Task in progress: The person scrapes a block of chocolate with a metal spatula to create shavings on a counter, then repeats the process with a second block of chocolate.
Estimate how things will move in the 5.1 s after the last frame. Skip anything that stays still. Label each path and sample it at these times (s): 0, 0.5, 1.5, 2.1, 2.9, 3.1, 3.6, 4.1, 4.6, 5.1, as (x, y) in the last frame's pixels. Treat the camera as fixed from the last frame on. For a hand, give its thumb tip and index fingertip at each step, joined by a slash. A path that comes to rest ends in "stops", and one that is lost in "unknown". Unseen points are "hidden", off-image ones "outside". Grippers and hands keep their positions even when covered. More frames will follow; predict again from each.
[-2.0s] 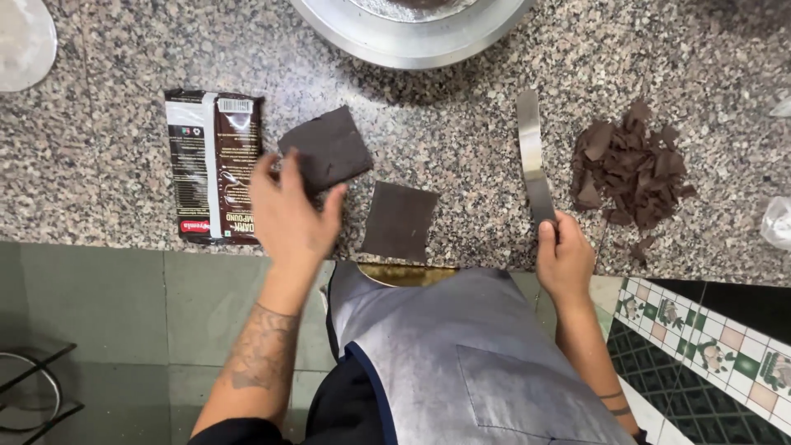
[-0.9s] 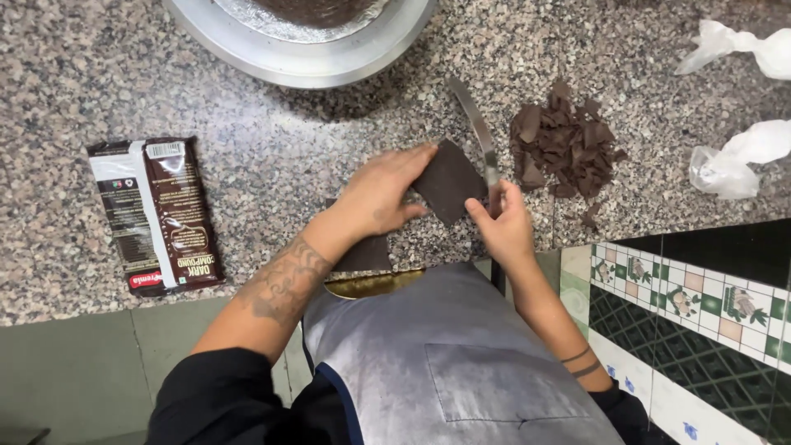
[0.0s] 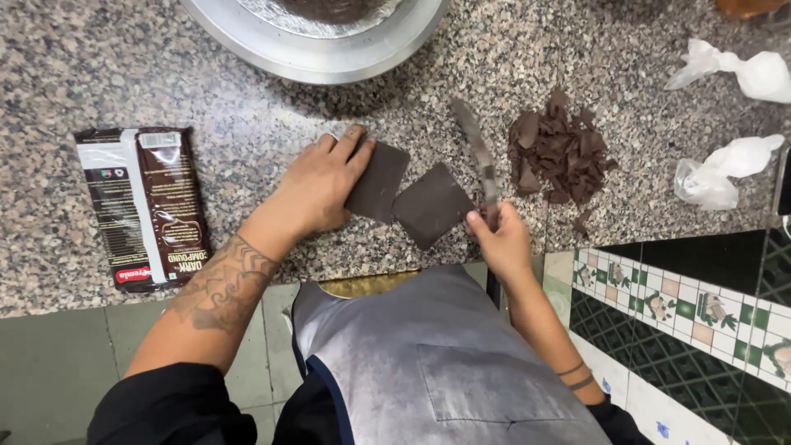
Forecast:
metal spatula with black handle: (484, 173) (474, 154) (553, 168) (544, 180) (401, 171) (405, 227) (400, 238) (404, 218) (392, 182) (398, 202)
square dark chocolate slab: (433, 205) (436, 200) (433, 187) (362, 172) (370, 180) (370, 180) (370, 180) (370, 180) (370, 180) (366, 191)
square dark chocolate slab: (376, 180) (393, 177) (386, 226) (358, 237) (384, 237) stops
left hand: (334, 211)/(368, 136) (347, 205)/(383, 139) (437, 192)/(447, 166) (363, 167)/(348, 143) (341, 157)/(314, 170) (346, 227)/(323, 241) (344, 232)/(321, 251) (339, 206)/(319, 221) (318, 178)/(302, 195) (325, 189)/(308, 207)
right hand: (469, 212)/(481, 213) (459, 201)/(471, 201) (524, 188)/(528, 178) (519, 214)/(516, 195) (431, 188)/(426, 180) (432, 237)/(426, 221) (425, 251)/(424, 245) (434, 229)/(431, 224) (417, 192)/(418, 187) (419, 208)/(420, 203)

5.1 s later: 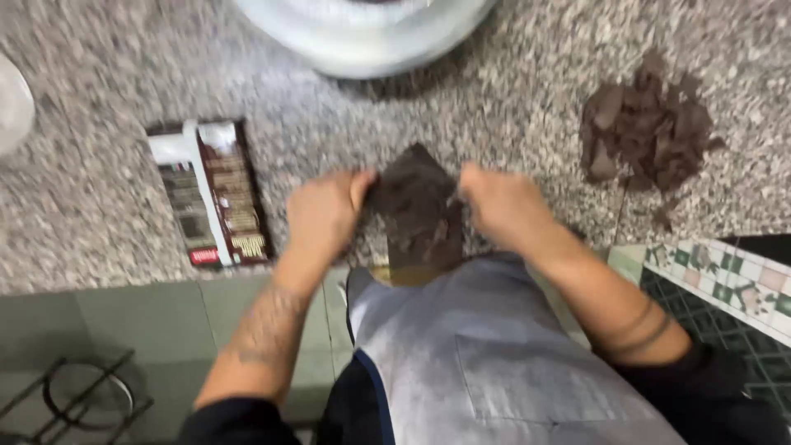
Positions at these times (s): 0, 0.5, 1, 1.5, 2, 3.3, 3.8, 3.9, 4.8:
metal spatula with black handle: (447, 192) (467, 176) (498, 158) (481, 171) (511, 184) (479, 191) (466, 183) (465, 144) (458, 167)
square dark chocolate slab: (413, 184) (421, 174) (440, 161) (444, 161) (455, 175) (433, 168) stops
left hand: (372, 176)/(354, 193) (388, 182)/(364, 177) (402, 172)/(383, 163) (399, 164)/(394, 141) (420, 147)/(431, 136) (379, 141)/(373, 146) (386, 176)/(367, 188) (382, 148)/(362, 165) (373, 155)/(358, 174)
right hand: (471, 198)/(471, 192) (491, 202)/(498, 199) (510, 194)/(512, 194) (490, 204)/(485, 206) (526, 219)/(518, 217) (508, 207)/(505, 196) (494, 200)/(493, 193) (485, 164)/(490, 161) (471, 176)/(477, 172)

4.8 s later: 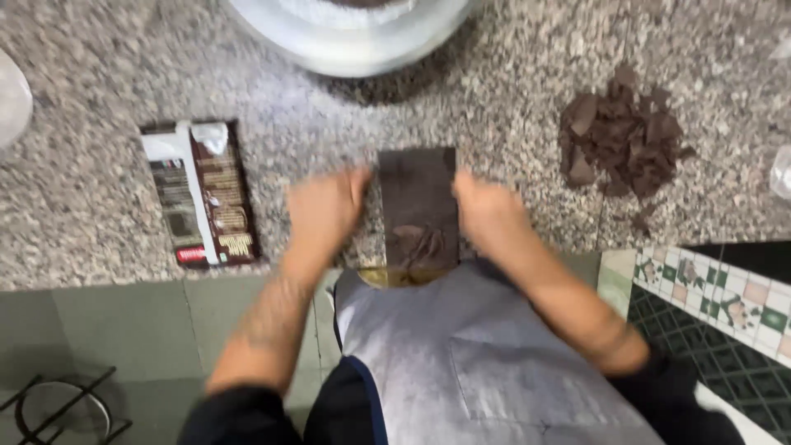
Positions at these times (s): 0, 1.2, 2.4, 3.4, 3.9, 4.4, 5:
metal spatula with black handle: (445, 183) (452, 182) (469, 242) (475, 204) (465, 186) (458, 159) (448, 205)
left hand: (364, 175)/(351, 194) (374, 175)/(355, 194) (411, 238)/(378, 260) (413, 196)/(381, 214) (388, 179)/(358, 199) (385, 165)/(363, 182) (373, 200)/(355, 217)
right hand: (457, 191)/(463, 186) (474, 191)/(476, 185) (488, 255)/(496, 251) (500, 212)/(506, 209) (484, 195)/(494, 194) (478, 182)/(486, 183) (463, 209)/(473, 206)

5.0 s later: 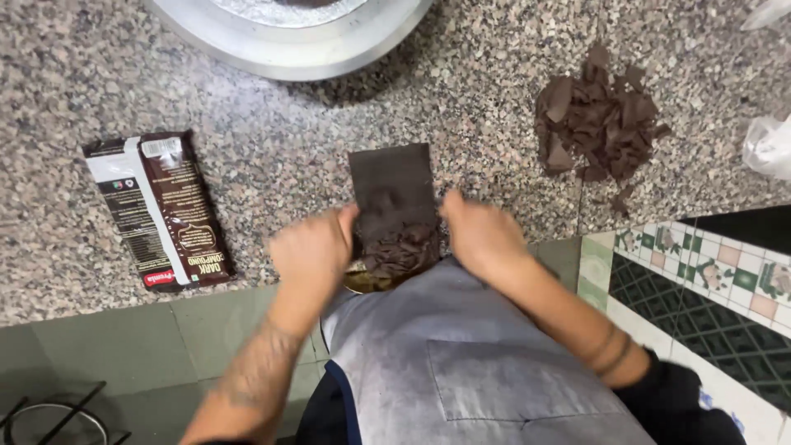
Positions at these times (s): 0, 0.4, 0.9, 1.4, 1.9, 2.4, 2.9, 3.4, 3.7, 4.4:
metal spatula with black handle: (430, 208) (429, 184) (430, 214) (430, 235) (440, 222) (441, 185) (440, 153) (443, 156) (450, 204) (439, 222)
left hand: (354, 205)/(336, 223) (347, 187)/(324, 210) (354, 220)/(332, 242) (362, 239)/(339, 250) (370, 230)/(343, 248) (371, 190)/(343, 207) (370, 166)/(340, 189) (376, 168)/(348, 190) (382, 204)/(355, 225) (372, 227)/(347, 247)
right hand: (446, 212)/(455, 208) (446, 190)/(446, 181) (444, 217)/(450, 211) (449, 251)/(459, 244) (466, 227)/(464, 222) (467, 193)/(473, 191) (464, 174)/(472, 174) (465, 177)/(476, 179) (477, 220)/(481, 213) (461, 233)/(470, 228)

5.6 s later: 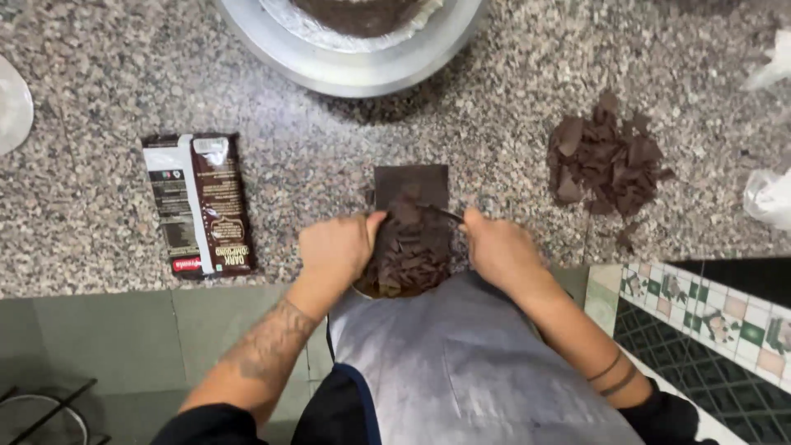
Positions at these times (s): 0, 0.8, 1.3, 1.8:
metal spatula with black handle: (449, 215) (444, 247) (459, 242) (560, 234)
square dark chocolate slab: (413, 256) (418, 292) (436, 288) (573, 222)
left hand: (383, 214)/(358, 234) (377, 253)/(371, 255) (394, 266)/(394, 268) (483, 194)/(472, 182)
right hand: (465, 229)/(472, 225) (468, 276)/(462, 264) (474, 273)/(463, 264) (552, 254)/(547, 241)

